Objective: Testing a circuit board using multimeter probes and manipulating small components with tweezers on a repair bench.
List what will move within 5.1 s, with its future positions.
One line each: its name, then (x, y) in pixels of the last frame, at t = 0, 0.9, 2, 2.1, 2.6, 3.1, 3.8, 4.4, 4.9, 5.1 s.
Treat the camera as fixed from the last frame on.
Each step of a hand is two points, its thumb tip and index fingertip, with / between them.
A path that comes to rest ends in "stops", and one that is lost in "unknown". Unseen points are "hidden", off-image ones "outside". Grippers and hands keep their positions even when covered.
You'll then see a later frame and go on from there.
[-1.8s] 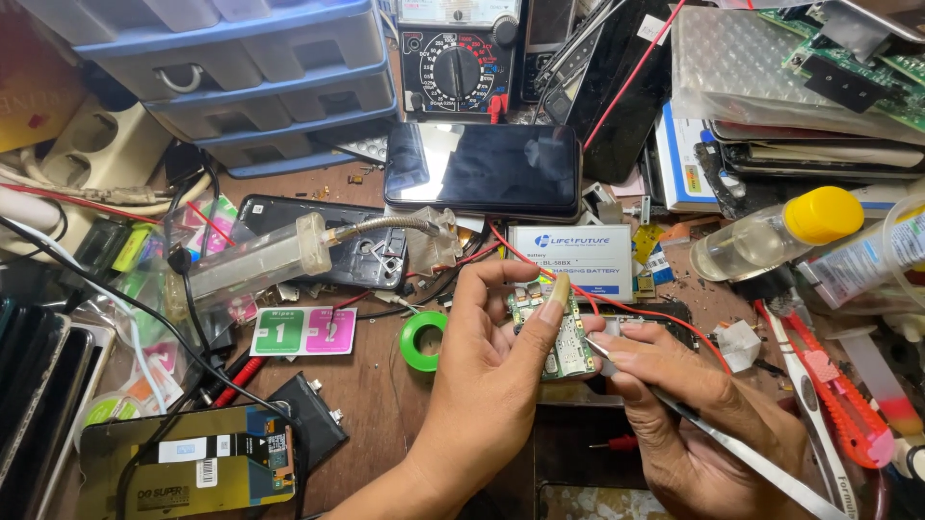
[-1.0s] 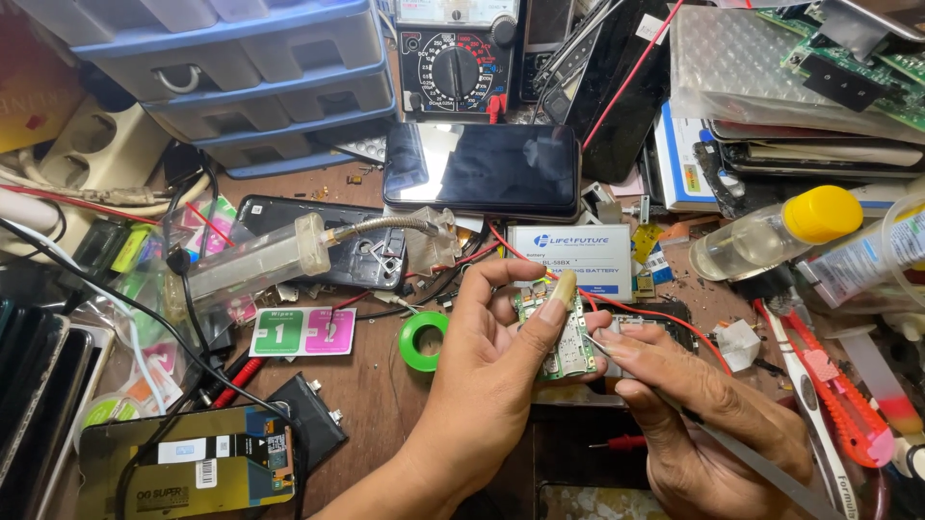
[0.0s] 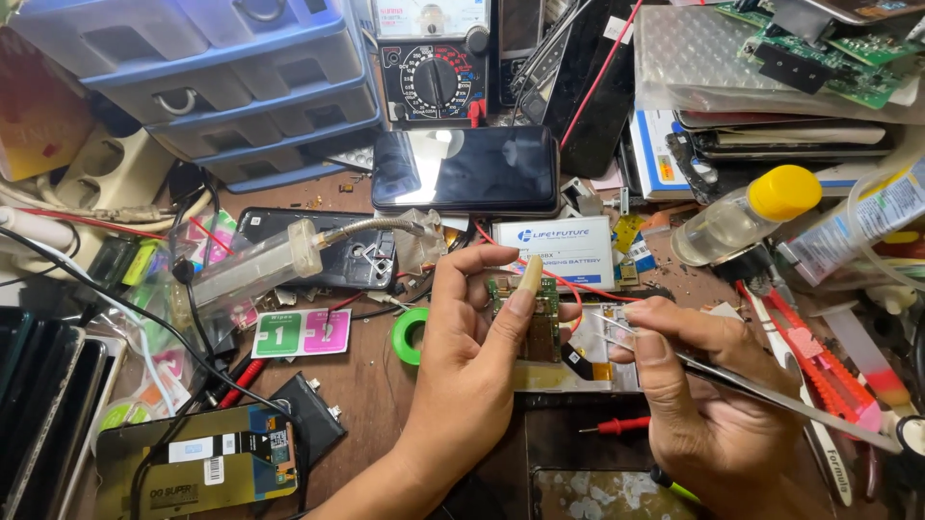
small green circuit board: (526, 318) (568, 308) (577, 333) stops
long metal tweezers: (749, 386) (699, 379) (772, 352) (763, 347) (753, 342) (751, 347) (754, 347) (753, 341) (752, 325) (751, 332)
left hand: (527, 290)/(515, 262) (526, 288)/(532, 266) (579, 342)/(568, 305) (585, 342)/(568, 309) (587, 348)/(574, 315) (589, 344)/(571, 313) (584, 348)/(568, 315) stops
right hand: (647, 337)/(641, 312) (618, 322)/(618, 309) (689, 323)/(681, 299) (675, 322)/(675, 302) (665, 316)/(660, 306) (646, 319)/(664, 303) (654, 320)/(667, 306) (654, 315)/(669, 300) (657, 314)/(658, 305) (655, 314)/(660, 304)

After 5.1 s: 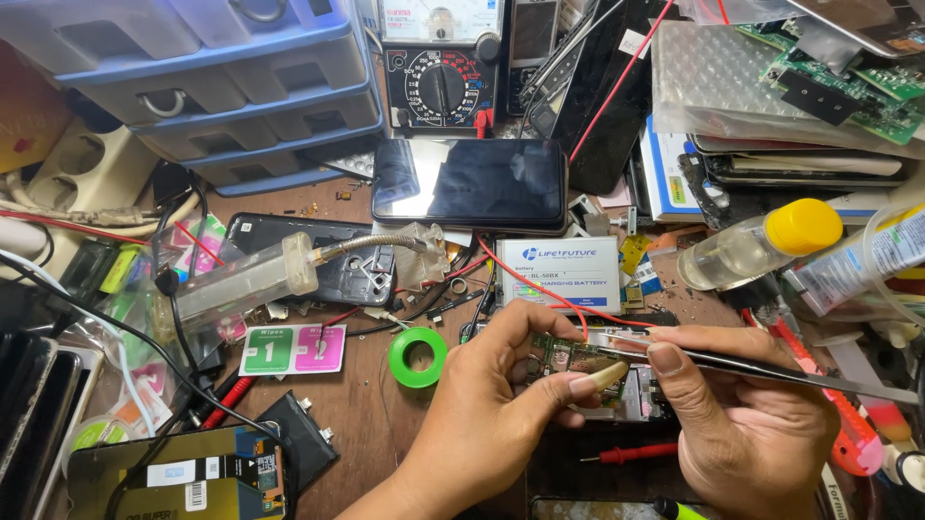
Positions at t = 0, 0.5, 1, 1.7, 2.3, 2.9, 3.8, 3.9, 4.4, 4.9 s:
small green circuit board: (581, 365) (579, 365) (581, 364) (580, 364) (582, 366) (581, 366) (563, 354) (556, 358) (550, 373) (558, 339)
long metal tweezers: (762, 370) (752, 380) (759, 373) (756, 372) (759, 368) (758, 368) (801, 355) (745, 324) (643, 379) (652, 364)
left hand: (585, 377)/(574, 342) (588, 368)/(568, 336) (590, 371)/(570, 339) (589, 369)/(571, 334) (592, 371)/(572, 338) (593, 371)/(572, 338) (545, 320)/(557, 318) (548, 319)/(565, 310) (558, 329)/(579, 310) (563, 335)/(558, 294)
right hand: (662, 344)/(667, 334) (654, 352)/(664, 337) (667, 347)/(672, 338) (662, 346)/(668, 336) (670, 346)/(675, 337) (670, 346)/(671, 336) (729, 359)/(689, 333) (697, 354)/(661, 342) (600, 401)/(600, 410) (615, 375)/(603, 389)

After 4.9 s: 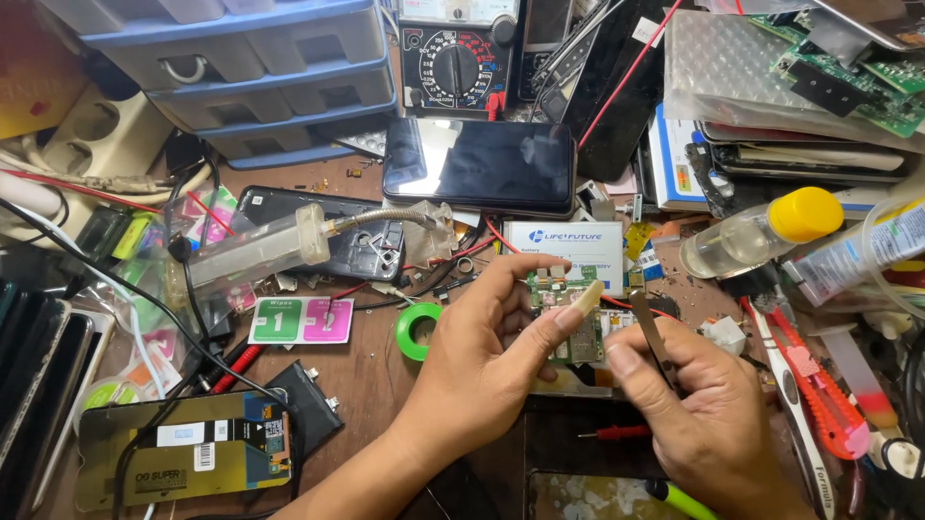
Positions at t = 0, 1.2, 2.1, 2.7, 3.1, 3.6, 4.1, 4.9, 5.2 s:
small green circuit board: (567, 315) (583, 326) (588, 324) (602, 336) (608, 346) (600, 363) (598, 374) (587, 377) (602, 361)
long metal tweezers: (655, 344) (668, 350) (675, 379) (686, 391) (686, 403) (682, 403) (697, 400) (701, 377) (736, 370)
left hand: (572, 310)/(568, 272) (578, 335)/(587, 288) (576, 338)/(591, 292) (596, 355)/(603, 284) (612, 371)/(614, 304) (605, 348)/(628, 318) (602, 344)/(645, 316) (580, 326)/(648, 327) (572, 319)/(637, 312)
right hand: (619, 353)/(606, 367) (617, 357)/(604, 353) (616, 366)/(613, 377) (617, 372)/(607, 376) (618, 379)/(628, 402) (616, 372)/(618, 393) (620, 377)/(617, 393) (631, 364)/(613, 372) (676, 349)/(660, 332)

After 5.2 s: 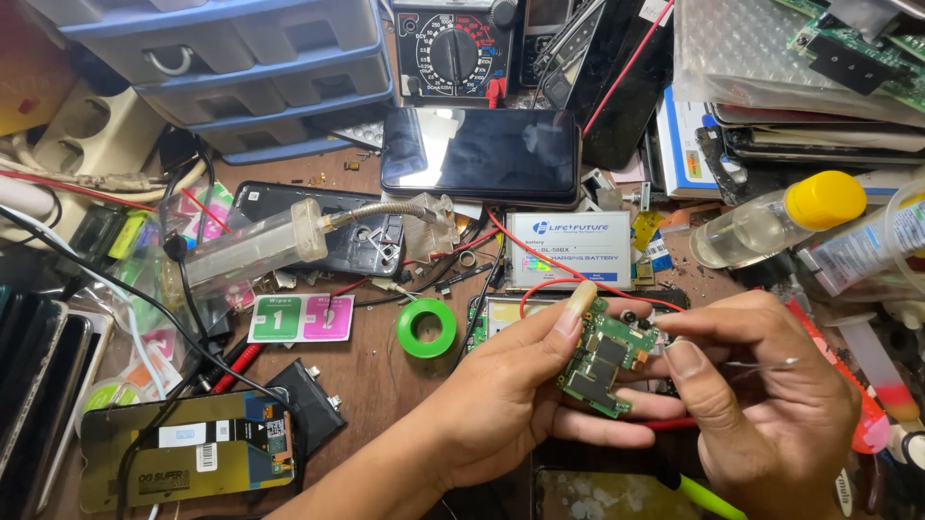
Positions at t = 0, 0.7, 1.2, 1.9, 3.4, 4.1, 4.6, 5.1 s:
small green circuit board: (610, 357) (612, 306) (616, 359) (580, 301) (568, 309) (562, 314) stops
long metal tweezers: (752, 365) (710, 330) (707, 319) (775, 341) (723, 390) (711, 386) (705, 388) (705, 392)
left hand: (578, 314)/(646, 306) (540, 285)/(596, 269) (609, 336)/(617, 328) (562, 296)/(560, 283) (551, 294)/(560, 296) stops
right hand: (688, 344)/(670, 326) (652, 347)/(644, 330) (666, 346)/(666, 364) (740, 331)/(714, 313) (648, 356)/(650, 329) (633, 350)/(634, 330) (628, 356)/(633, 331) (629, 358)/(632, 340)

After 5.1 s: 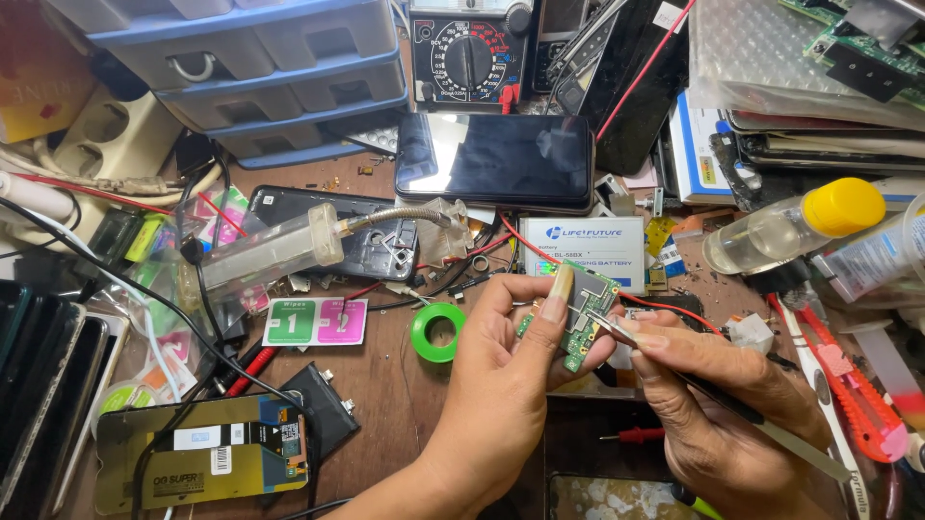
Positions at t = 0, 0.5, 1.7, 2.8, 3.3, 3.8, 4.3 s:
long metal tweezers: (723, 397) (722, 397) (726, 389) (724, 400) (724, 402) (743, 400) (736, 395)
right hand: (644, 362)/(648, 345) (646, 363)/(647, 338) (646, 357)/(650, 334) (640, 361)/(651, 348) (641, 359)/(647, 343) (654, 354)/(634, 327) (655, 356)/(666, 334)

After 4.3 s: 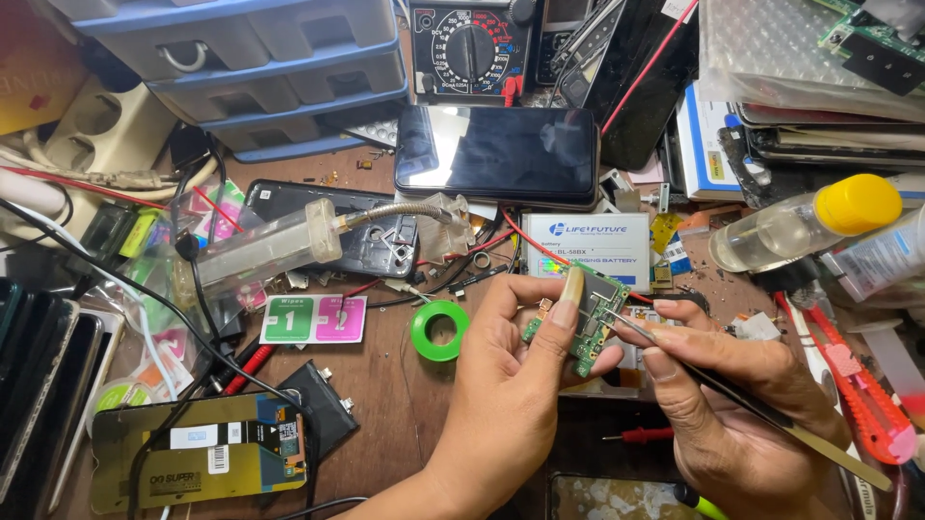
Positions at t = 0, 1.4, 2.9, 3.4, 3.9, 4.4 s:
right hand: (661, 358)/(672, 336) (653, 352)/(647, 341) (657, 355)/(638, 324) (673, 351)/(660, 325) (663, 350)/(659, 329) (662, 352)/(665, 332)

